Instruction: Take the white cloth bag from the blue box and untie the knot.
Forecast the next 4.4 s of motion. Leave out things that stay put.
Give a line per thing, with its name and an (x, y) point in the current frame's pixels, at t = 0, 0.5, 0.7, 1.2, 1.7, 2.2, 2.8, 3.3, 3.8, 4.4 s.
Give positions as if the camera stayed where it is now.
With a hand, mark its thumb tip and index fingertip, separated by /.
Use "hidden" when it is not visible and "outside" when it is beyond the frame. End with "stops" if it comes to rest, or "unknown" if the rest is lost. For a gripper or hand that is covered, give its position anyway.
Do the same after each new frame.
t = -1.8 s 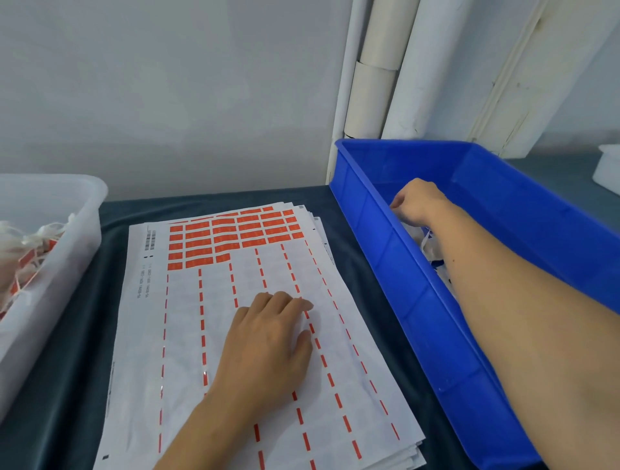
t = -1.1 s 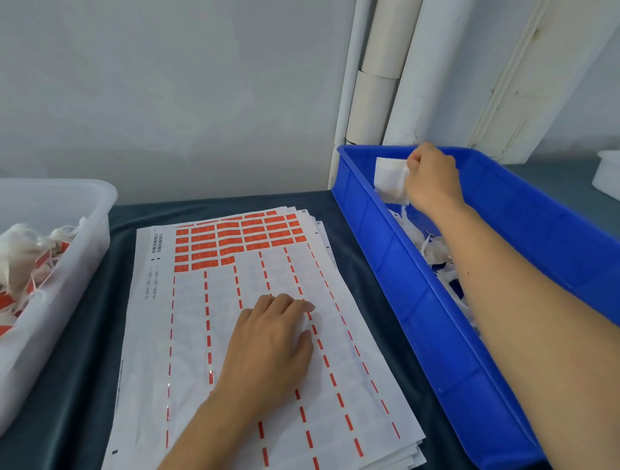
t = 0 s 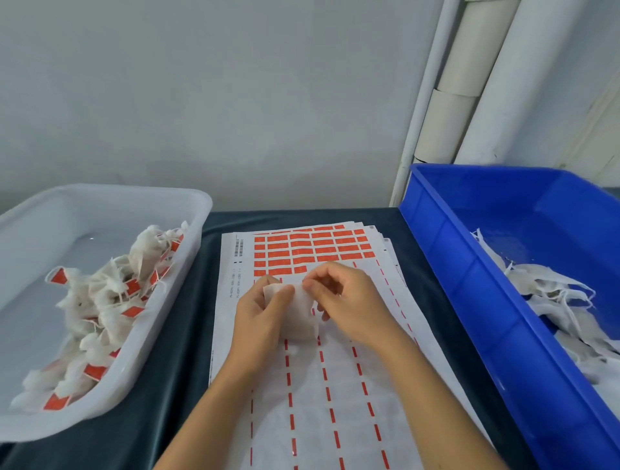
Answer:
white cloth drawstring bag: (294, 312) (296, 323) (298, 327) (306, 334) (291, 309) (300, 312) (284, 302) (295, 306) (292, 311) (300, 304)
left hand: (293, 286)/(295, 292) (307, 293)/(305, 295) (319, 304)/(317, 306) (325, 321)/(319, 333) (286, 290)/(298, 308) (302, 294)/(315, 301) (284, 279)/(300, 275) (313, 302)/(314, 317) (307, 303)/(314, 309) (314, 291)/(315, 299)
right hand: (303, 280)/(302, 280) (315, 288)/(314, 289) (327, 285)/(326, 288) (369, 271)/(369, 277) (342, 278)/(329, 258) (314, 298)/(317, 287) (308, 300)/(310, 298) (309, 294)/(310, 293) (306, 300)/(307, 300) (315, 288)/(310, 303)

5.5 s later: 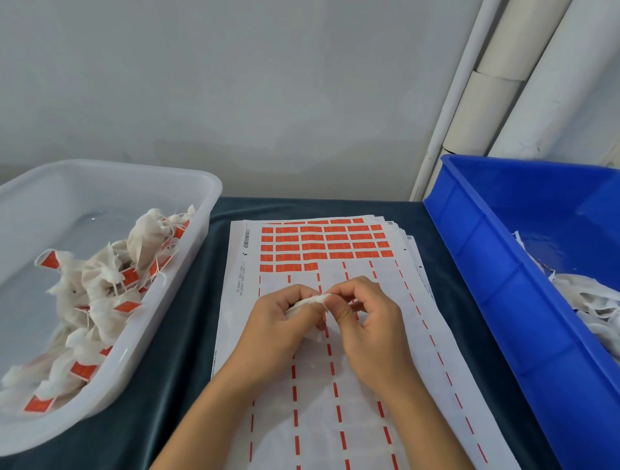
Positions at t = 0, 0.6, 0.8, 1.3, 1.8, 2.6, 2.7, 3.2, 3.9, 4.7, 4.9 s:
left hand: (322, 300)/(329, 318) (315, 290)/(326, 312) (317, 293)/(328, 316) (313, 288)/(327, 307) (311, 289)/(326, 310) (322, 295)/(328, 313) (323, 297)/(326, 310) (321, 294)/(334, 295) (330, 303)/(328, 293) (343, 309)/(339, 306) (343, 312)/(341, 310)
right hand: (326, 294)/(326, 295) (325, 300)/(325, 289) (331, 299)/(329, 290) (323, 306)/(324, 291) (321, 305)/(326, 290) (324, 305)/(328, 302) (325, 304)/(328, 302) (345, 290)/(342, 294) (336, 285)/(330, 280) (363, 277)/(350, 295) (367, 278)/(355, 297)

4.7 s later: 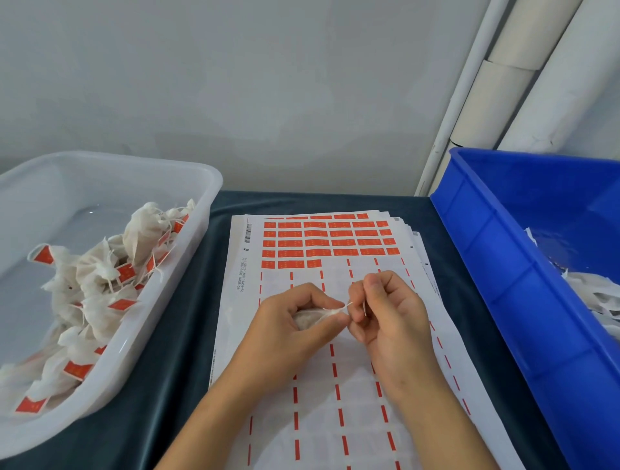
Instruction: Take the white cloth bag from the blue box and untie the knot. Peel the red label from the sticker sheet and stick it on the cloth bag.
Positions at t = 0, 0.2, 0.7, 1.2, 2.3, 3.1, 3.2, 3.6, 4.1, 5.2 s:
white cloth drawstring bag: (312, 318) (309, 318) (303, 329) (304, 335) (289, 331) (294, 334) stops
red label sticker: (306, 264) (306, 264) (306, 264) (306, 264) (306, 264) (306, 264) (306, 264) (307, 266) (305, 266) (297, 253)
left hand: (348, 308)/(343, 305) (348, 311)/(345, 309) (335, 315)/(338, 320) (307, 293)/(311, 302) (281, 298)/(289, 304) (284, 299)/(294, 306) (285, 300)/(294, 305) (285, 301)/(294, 306) (284, 299)/(293, 304) (284, 295)/(293, 300)
right hand: (369, 275)/(355, 294) (373, 275)/(361, 296) (348, 283)/(341, 292) (347, 241)/(343, 252) (291, 262)/(318, 259) (305, 260)/(330, 266) (307, 260)/(329, 263) (310, 258)/(330, 258) (308, 260)/(329, 255) (301, 245)/(303, 246)

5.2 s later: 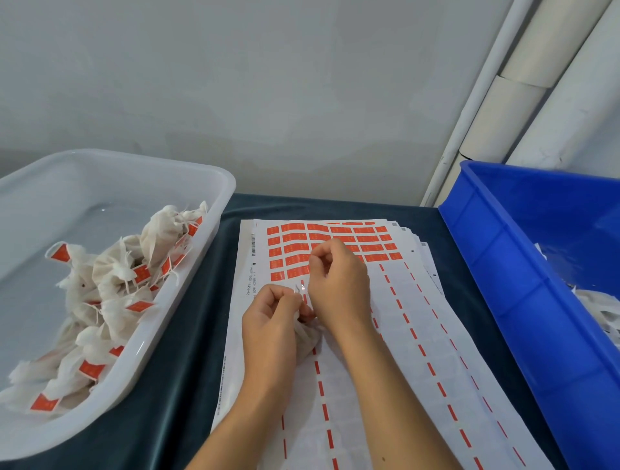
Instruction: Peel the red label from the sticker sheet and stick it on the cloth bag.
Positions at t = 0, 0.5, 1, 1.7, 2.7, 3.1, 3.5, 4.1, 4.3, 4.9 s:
white cloth drawstring bag: (306, 337) (308, 338) (314, 341) (311, 327) (330, 359) (316, 355) (324, 358) (329, 360) stops
red label sticker: (319, 265) (343, 251) (359, 265) (364, 268) (381, 265) (389, 276) (354, 288) (345, 291) stops
left hand: (295, 302)/(304, 307) (295, 292)/(309, 299) (311, 284)/(326, 296) (338, 299)/(348, 309) (347, 303)/(358, 314) (312, 286)/(331, 293) (320, 288)/(336, 294) (330, 295)/(348, 296) (330, 298)/(352, 296) (334, 291)/(351, 308)
right hand: (313, 252)/(315, 253) (357, 242)/(357, 235) (357, 289)/(373, 255) (345, 294)/(368, 252) (365, 287)/(380, 254) (384, 280)/(382, 262) (354, 294)/(350, 280) (347, 294)/(347, 286) (348, 293)/(350, 287) (351, 285)/(342, 281)

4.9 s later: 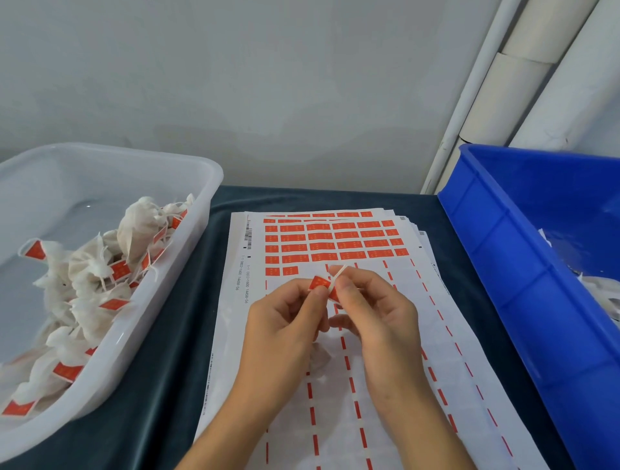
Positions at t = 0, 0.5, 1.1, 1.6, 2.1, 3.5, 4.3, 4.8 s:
white cloth drawstring bag: (319, 358) (322, 359) (322, 358) (320, 359) (322, 359) (310, 324) (314, 349) (313, 359)
left hand: (323, 284)/(341, 302) (325, 286)/(343, 299) (321, 288)/(334, 304) (312, 294)/(336, 290) (324, 294)/(333, 306) (333, 293)/(339, 283) (313, 281)/(321, 281) (312, 279)/(325, 284)
right hand: (340, 277)/(332, 273) (342, 282)/(331, 281) (337, 285)/(326, 277) (330, 290)/(331, 285) (336, 289)/(327, 285) (340, 288)/(327, 290) (321, 294)/(330, 268) (325, 292)/(328, 273)

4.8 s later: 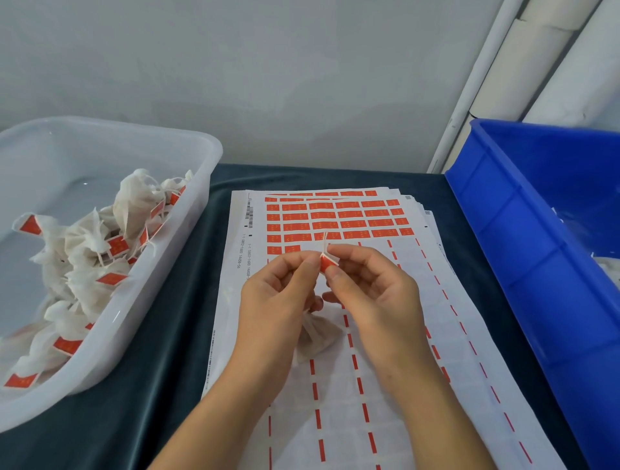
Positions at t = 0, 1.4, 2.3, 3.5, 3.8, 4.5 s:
white cloth drawstring bag: (316, 336) (316, 337) (317, 337) (326, 336) (327, 335) (286, 308)
left hand: (314, 256)/(328, 262) (310, 258)/(326, 269) (322, 262)/(329, 266) (330, 275)/(340, 280) (328, 276)/(338, 284) (290, 281)/(292, 265)
right hand: (328, 269)/(331, 250) (339, 266)/(327, 255) (336, 267)/(331, 266) (338, 268)/(334, 273) (337, 268)/(332, 274) (294, 272)/(295, 275)

